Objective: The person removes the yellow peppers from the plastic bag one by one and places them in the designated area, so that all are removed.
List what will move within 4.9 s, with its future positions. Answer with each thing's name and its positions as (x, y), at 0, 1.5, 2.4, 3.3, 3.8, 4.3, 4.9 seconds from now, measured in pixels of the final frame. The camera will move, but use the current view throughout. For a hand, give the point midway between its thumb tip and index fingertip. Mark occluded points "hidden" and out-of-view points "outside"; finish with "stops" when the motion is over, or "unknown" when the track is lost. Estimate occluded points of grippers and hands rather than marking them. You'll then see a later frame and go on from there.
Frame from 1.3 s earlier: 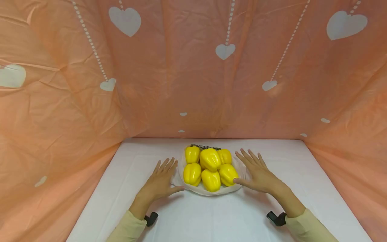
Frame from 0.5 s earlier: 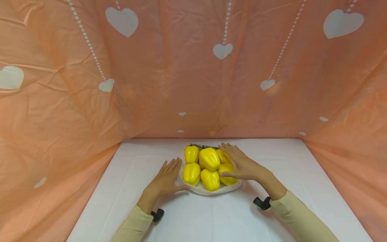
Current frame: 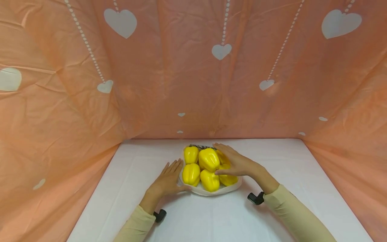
yellow bell pepper: (209, 159) (215, 156) (239, 146) (247, 148) (247, 149) stops
right hand: (212, 160) (216, 157) (238, 148) (246, 149) (247, 150) (248, 150) (243, 151)

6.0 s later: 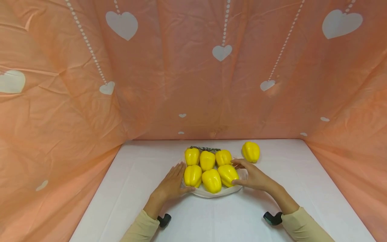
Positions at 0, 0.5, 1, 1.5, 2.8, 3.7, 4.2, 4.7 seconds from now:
yellow bell pepper: (228, 175) (228, 175) (228, 177) (229, 178) (233, 167) (249, 158) (260, 151) (268, 147)
right hand: (229, 172) (228, 175) (229, 177) (229, 178) (234, 167) (250, 159) (261, 153) (270, 150)

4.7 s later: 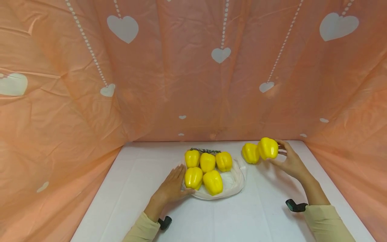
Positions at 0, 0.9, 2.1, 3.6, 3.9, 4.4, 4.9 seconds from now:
right hand: (270, 151) (270, 152) (267, 154) (248, 153) (240, 156) (229, 159) (224, 160)

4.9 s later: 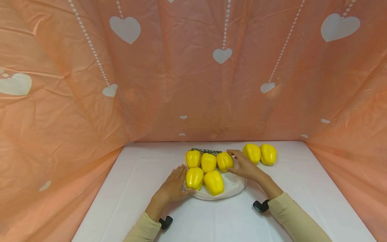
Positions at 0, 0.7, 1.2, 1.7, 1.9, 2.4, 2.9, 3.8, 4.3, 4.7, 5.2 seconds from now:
yellow bell pepper: (224, 162) (224, 162) (225, 163) (226, 163) (227, 162) (233, 160) (243, 157) (264, 151) (273, 149) (281, 148) (286, 150)
right hand: (225, 161) (224, 160) (225, 162) (225, 162) (226, 162) (233, 159) (244, 156) (264, 152) (273, 150) (279, 149) (286, 149)

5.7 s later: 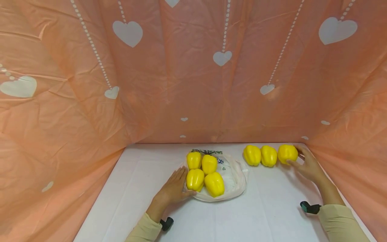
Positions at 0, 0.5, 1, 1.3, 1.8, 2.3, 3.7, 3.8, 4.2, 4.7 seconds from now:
right hand: (287, 153) (287, 156) (285, 157) (285, 157) (287, 156) (279, 155) (244, 167) (241, 168) (232, 174) (221, 180)

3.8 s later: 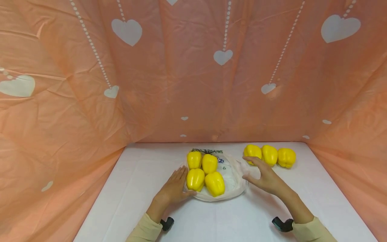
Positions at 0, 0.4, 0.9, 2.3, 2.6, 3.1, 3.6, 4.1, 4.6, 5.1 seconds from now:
yellow bell pepper: (215, 184) (215, 184) (215, 184) (217, 183) (221, 179) (231, 173) (244, 168) (255, 168) (258, 172) (258, 173)
right hand: (241, 168) (232, 174) (222, 180) (218, 182) (222, 178) (232, 173) (246, 169) (256, 169) (258, 171) (259, 173)

